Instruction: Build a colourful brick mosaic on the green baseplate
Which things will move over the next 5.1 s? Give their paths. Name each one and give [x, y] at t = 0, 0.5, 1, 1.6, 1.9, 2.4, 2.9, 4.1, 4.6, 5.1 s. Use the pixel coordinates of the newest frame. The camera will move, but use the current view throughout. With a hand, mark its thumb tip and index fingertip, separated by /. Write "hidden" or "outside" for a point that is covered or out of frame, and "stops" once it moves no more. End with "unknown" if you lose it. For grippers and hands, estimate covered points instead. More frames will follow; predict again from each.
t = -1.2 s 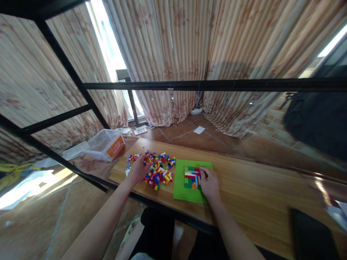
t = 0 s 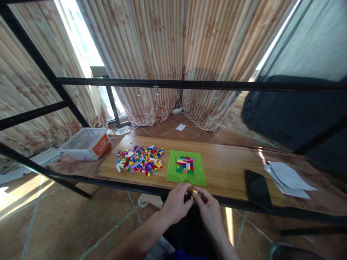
yellow brick: [195, 193] [195, 167] [189, 165] [189, 166] [189, 164] [189, 166] stops
left hand: [192, 200]/[193, 188] [189, 175]/[188, 161] [189, 175]/[188, 163] [188, 175]/[187, 162] [188, 174]/[187, 162] [188, 175]/[188, 162] [188, 175]/[189, 163] [182, 174]/[183, 164] [182, 174]/[183, 164] [178, 175]/[181, 164]
right hand: [193, 193]/[192, 188] [195, 165]/[195, 163] [189, 161]/[189, 163] [191, 163]/[191, 165] [190, 164]/[192, 164] [190, 163]/[190, 164] [191, 163]/[190, 164] [206, 169]/[203, 170] stops

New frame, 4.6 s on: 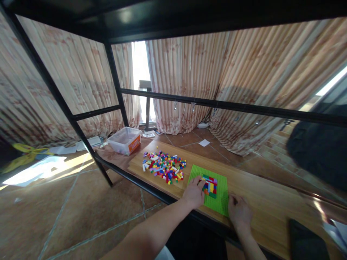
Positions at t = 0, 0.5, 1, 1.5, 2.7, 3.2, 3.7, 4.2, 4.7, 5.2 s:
blue brick: hidden hidden hidden hidden [200, 183] [204, 186] stops
left hand: [203, 193]/[206, 183] [199, 193]/[204, 182] [165, 157]/[164, 157] [170, 160]/[170, 158] [200, 184]/[203, 184] [203, 187]/[209, 186] [203, 186]/[207, 185] [205, 194]/[206, 185] [204, 192]/[206, 187] [181, 198]/[185, 187]

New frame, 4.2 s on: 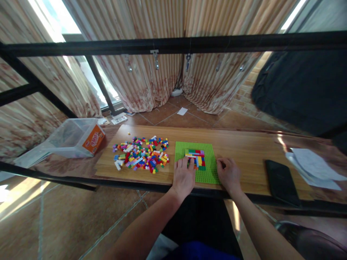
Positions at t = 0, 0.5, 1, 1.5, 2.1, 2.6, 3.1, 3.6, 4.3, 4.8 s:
light purple brick: hidden hidden hidden hidden hidden hidden hidden [172, 166] [180, 170] [186, 173]
left hand: [194, 170]/[194, 160] [193, 169]/[194, 162] [170, 185]/[172, 172] [150, 179]/[150, 171] [154, 165]/[152, 159] [155, 164]/[153, 160] [155, 159]/[156, 157] [172, 169]/[170, 159] [161, 184]/[162, 174] [160, 183]/[160, 173]
right hand: [219, 161]/[217, 163] [218, 162]/[216, 163] [219, 162]/[215, 163] [219, 163]/[216, 163] [219, 163]/[216, 163] [219, 162]/[216, 163] [219, 162]/[216, 163] [219, 160]/[216, 161] [159, 180]/[158, 176] [185, 174]/[188, 170]

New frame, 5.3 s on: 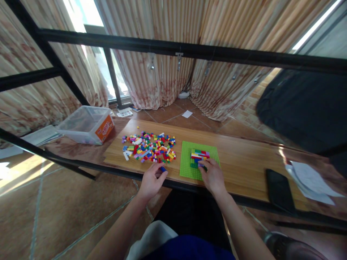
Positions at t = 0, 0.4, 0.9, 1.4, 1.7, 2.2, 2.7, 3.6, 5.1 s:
blue brick: [162, 170] [163, 169] [163, 169] [171, 171] [188, 180] [211, 176] [210, 162] stops
left hand: [167, 172]/[166, 165] [167, 172]/[167, 166] [167, 172]/[167, 166] [173, 175]/[173, 166] [187, 185]/[189, 171] [196, 184]/[198, 169] [192, 183]/[196, 175] [191, 184]/[196, 175] [158, 170]/[159, 164]
right hand: [201, 165]/[198, 163] [205, 163]/[207, 158] [202, 159]/[207, 155] unknown

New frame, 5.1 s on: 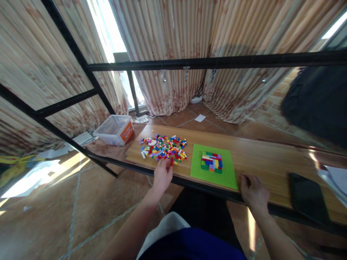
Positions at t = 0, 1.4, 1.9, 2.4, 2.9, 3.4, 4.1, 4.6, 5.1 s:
long light blue brick: hidden hidden hidden [191, 165] [188, 181] [180, 165] [172, 158] stops
small orange brick: hidden hidden hidden [186, 167] [185, 177] [170, 170] [179, 170] [181, 167] [182, 165]
small purple brick: hidden hidden hidden hidden hidden [170, 175] hidden hidden [178, 170]
small lime green brick: hidden hidden hidden hidden hidden [174, 175] [181, 167] [186, 161] hidden
left hand: [170, 167]/[172, 162] [158, 154]/[159, 153] [160, 156]/[161, 151] [189, 170]/[188, 166] [188, 179]/[190, 180] [169, 169]/[175, 168] [180, 169]/[182, 169] [177, 164]/[177, 165] [183, 164]/[182, 170]
right hand: [244, 177]/[243, 176] [243, 177]/[243, 177] [243, 178]/[242, 176] [212, 170]/[209, 167] [189, 176]/[187, 179] [181, 162]/[179, 163] [185, 171]/[182, 172] [186, 162]/[184, 162] [186, 168]/[183, 162]

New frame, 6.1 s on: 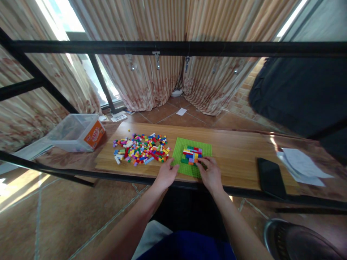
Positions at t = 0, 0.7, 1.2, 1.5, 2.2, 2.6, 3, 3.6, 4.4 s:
small purple brick: hidden hidden hidden hidden [170, 168] [170, 168] [172, 169] [201, 159] [166, 168]
left hand: [179, 165]/[176, 159] [178, 167]/[175, 161] [178, 167]/[176, 161] [178, 167]/[176, 162] [171, 161]/[175, 163] [167, 160]/[173, 164] [171, 162]/[174, 164] [174, 164]/[174, 163] [141, 168]/[144, 163]
right hand: [197, 162]/[196, 160] [198, 162]/[197, 160] [202, 161]/[201, 161] [203, 161]/[200, 160] [205, 168]/[200, 160] [179, 174]/[175, 167] [173, 171]/[170, 169] [201, 160]/[201, 159] [167, 169]/[167, 169]

